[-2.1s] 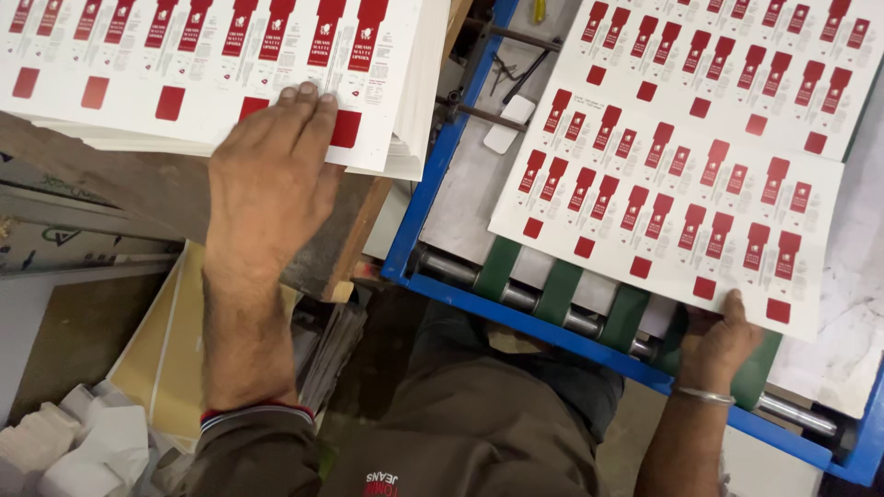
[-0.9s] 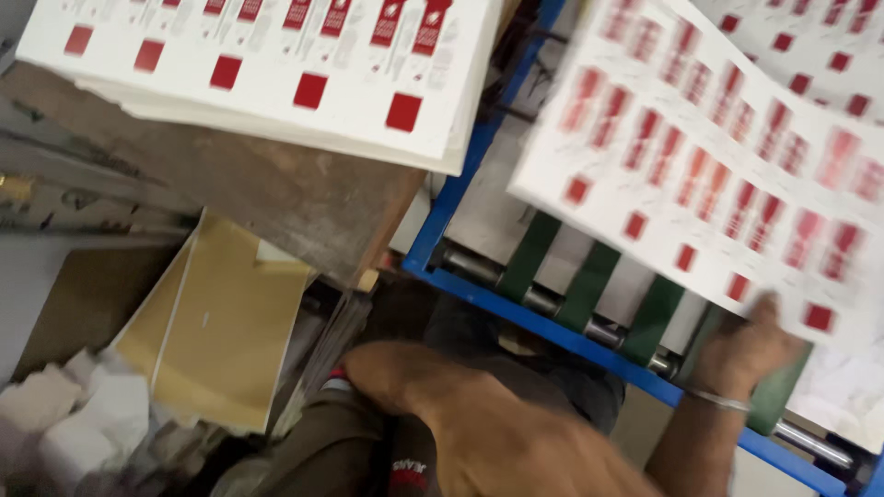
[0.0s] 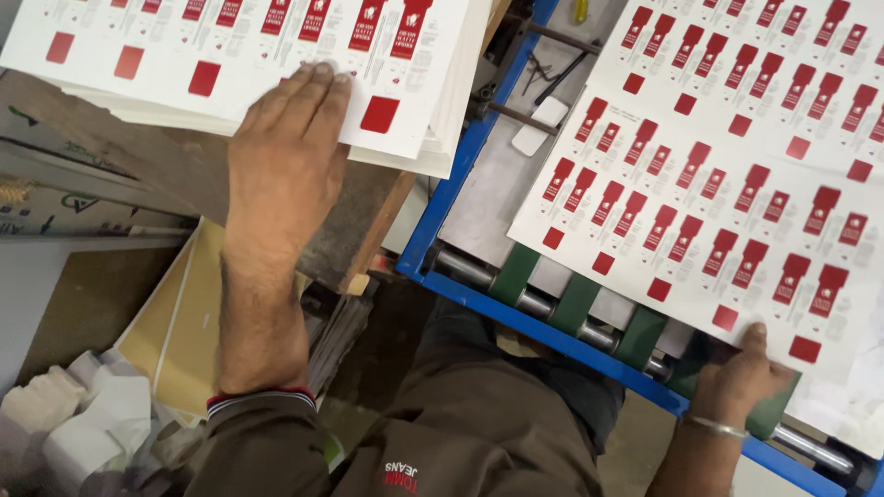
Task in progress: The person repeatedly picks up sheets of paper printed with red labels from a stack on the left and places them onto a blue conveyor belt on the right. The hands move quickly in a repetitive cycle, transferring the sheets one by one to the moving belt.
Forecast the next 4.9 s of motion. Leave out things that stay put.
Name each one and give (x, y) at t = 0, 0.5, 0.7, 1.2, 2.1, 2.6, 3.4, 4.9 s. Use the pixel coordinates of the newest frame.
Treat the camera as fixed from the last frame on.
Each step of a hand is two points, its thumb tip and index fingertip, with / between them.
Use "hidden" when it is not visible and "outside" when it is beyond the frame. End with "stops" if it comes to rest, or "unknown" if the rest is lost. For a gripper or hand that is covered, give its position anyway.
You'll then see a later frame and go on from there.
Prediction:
white sheet with red labels: (693, 235) (705, 192) (705, 192) (705, 192) (705, 192) (705, 192) hidden hidden
white sheet with red labels: (235, 28) (247, 34) (266, 30) (572, 136) (694, 221) (705, 183) (705, 183) hidden
white sheet with red labels: hidden hidden hidden outside (257, 7) outside (679, 145) (791, 91)
white sheet with red labels: hidden hidden hidden hidden hidden hidden outside (219, 42)
left hand: (341, 136)/(339, 90) (337, 139)/(350, 101) (379, 147)/(390, 106) (459, 207)/(435, 118) (360, 107)/(359, 73) (329, 145)/(341, 83) (418, 177)/(392, 94) (350, 114)/(355, 75)
right hand: (759, 323)/(792, 314) (721, 296)/(711, 286) (667, 276)/(656, 257) (698, 248)/(726, 220) (766, 318)/(791, 300) (714, 310)/(709, 297) (742, 278)/(775, 260) (693, 321)/(682, 299)

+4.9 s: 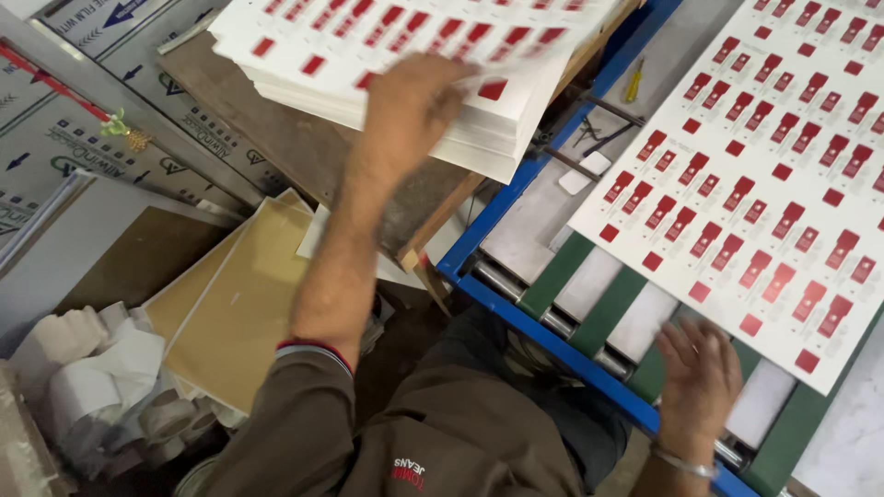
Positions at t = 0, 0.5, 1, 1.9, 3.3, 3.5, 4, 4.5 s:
white sheet with red labels: (407, 28) (602, 177) (735, 287) (715, 243) outside stops
white sheet with red labels: hidden (347, 26) (400, 17) (401, 14) (481, 56) (553, 106) (740, 240) (741, 215)
left hand: (463, 105)/(477, 75) (566, 299)/(574, 247) (457, 118)/(472, 80) (442, 112)/(465, 83) (525, 183)/(552, 140) (599, 272)/(615, 215) (459, 109)/(456, 59) (436, 100)/(451, 80)
right hand: (711, 339)/(701, 323) (686, 307)/(707, 284) (783, 402)/(797, 404) (756, 349)/(749, 339) (633, 287)/(633, 244) (668, 256)/(676, 230) (791, 331)/(817, 316) (802, 307)/(823, 289)

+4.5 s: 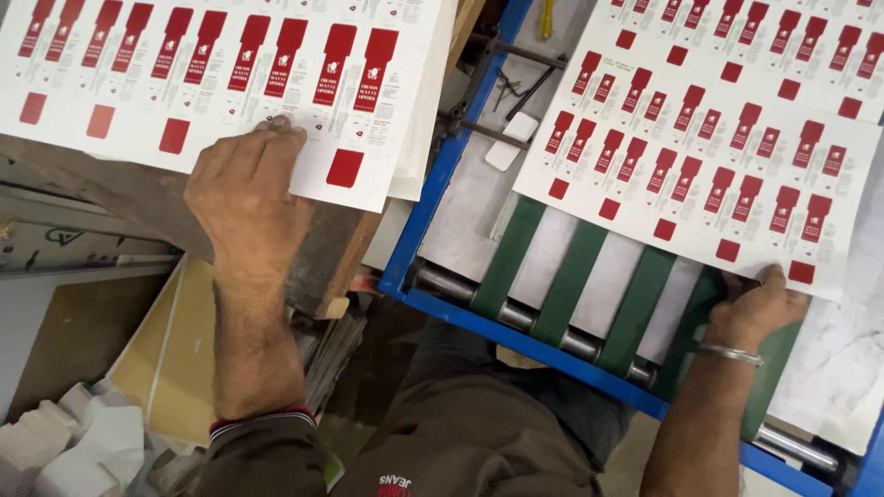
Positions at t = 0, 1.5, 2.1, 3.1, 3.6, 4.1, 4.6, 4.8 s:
white sheet with red labels: (698, 168) (731, 56) (731, 56) hidden hidden hidden hidden hidden
white sheet with red labels: (200, 62) (702, 220) (695, 180) (729, 51) (729, 51) (729, 51) hidden hidden
white sheet with red labels: hidden (188, 68) (223, 75) (450, 119) (693, 214) (683, 190) (696, 157) (691, 145)
white sheet with red labels: hidden hidden hidden (90, 55) (192, 58) (187, 62) (217, 63) (215, 61)
left hand: (286, 163)/(293, 138) (317, 173)/(293, 125) (304, 181)/(310, 150) (493, 288)/(490, 227) (319, 165)/(302, 128) (293, 166)/(301, 136) (317, 158)/(322, 122) (332, 168)/(333, 126)
right hand: (772, 267)/(794, 242) (748, 296)/(768, 279) (751, 253)/(758, 236) (596, 233)/(611, 197) (745, 296)/(761, 279) (735, 280)/(733, 267) (646, 238)/(655, 218) (654, 192)/(706, 170)

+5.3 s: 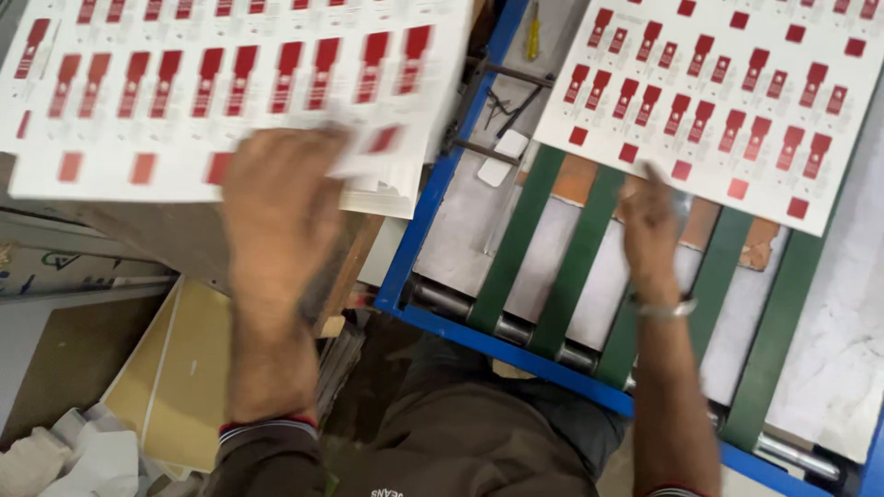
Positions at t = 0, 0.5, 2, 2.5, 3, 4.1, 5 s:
white sheet with red labels: (228, 76) (645, 135) (695, 55) (695, 55) (695, 55) hidden hidden
white sheet with red labels: hidden (203, 47) (428, 119) (686, 207) (670, 196) (792, 147) (792, 147)
white sheet with red labels: hidden hidden (110, 58) (110, 58) (203, 64) (545, 144) (665, 209)
white sheet with red labels: hidden hidden hidden hidden hidden (175, 53) (205, 71)
left hand: (351, 182)/(358, 141) (416, 230)/(391, 162) (505, 288)/(496, 218) (330, 163)/(317, 124) (318, 164)/(319, 134) (419, 237)/(392, 172) (317, 166)/(325, 135)
right hand: (626, 195)/(644, 172) (712, 237)/(738, 234) (575, 238)/(586, 204) (738, 289)/(756, 276) (733, 274)/(732, 259) (671, 240)/(693, 213) (743, 291)/(759, 272)

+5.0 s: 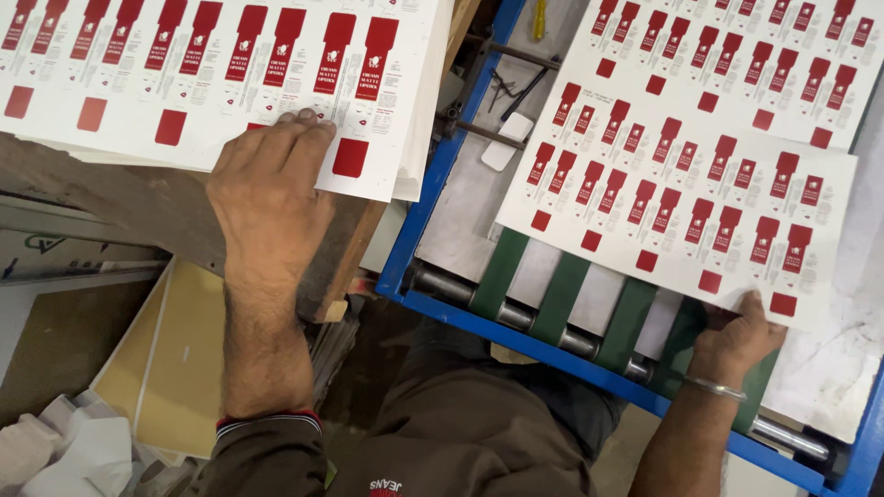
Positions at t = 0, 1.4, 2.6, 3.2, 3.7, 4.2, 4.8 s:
white sheet with red labels: (677, 204) (739, 37) (739, 37) hidden hidden hidden hidden
white sheet with red labels: (193, 55) (687, 168) (744, 46) stops
white sheet with red labels: hidden (175, 32) (183, 42) (517, 142) (680, 228) (674, 210) (749, 37)
white sheet with red labels: hidden hidden hidden (145, 34) (199, 35) (191, 44) (201, 53)
left hand: (316, 158)/(324, 126) (346, 166)/(303, 99) (294, 155)/(307, 113) (444, 252)/(421, 176) (328, 149)/(306, 111) (309, 146)/(305, 122) (293, 159)/(306, 120)
right hand: (754, 291)/(771, 272) (753, 271)/(769, 262) (682, 282)/(681, 269) (648, 247)/(673, 218) (748, 323)/(768, 326) (745, 296)/(751, 279) (656, 280)/(649, 264)

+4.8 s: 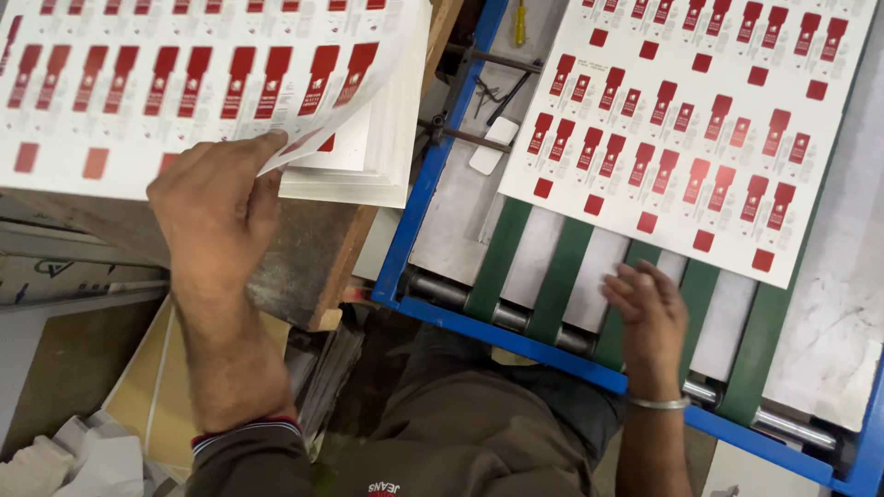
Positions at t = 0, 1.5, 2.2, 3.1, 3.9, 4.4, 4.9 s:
white sheet with red labels: (180, 76) (661, 208) (694, 19) (694, 19) (694, 19) (694, 19) hidden
white sheet with red labels: hidden (180, 65) (225, 75) (655, 202) (655, 156) stops
white sheet with red labels: hidden hidden hidden (182, 42) (182, 58) (320, 94) (621, 133)
left hand: (276, 173)/(286, 135) (301, 159)/(300, 127) (332, 184)/(345, 141) (327, 159)/(305, 108) (308, 167)/(300, 123) (416, 233)/(423, 176) (365, 180)/(319, 106)
right hand: (644, 278)/(637, 263) (738, 287)/(747, 266) (614, 264)/(605, 237) (751, 307)/(766, 306) (727, 291)/(717, 280) (562, 279)/(550, 225) (695, 242)/(711, 217)

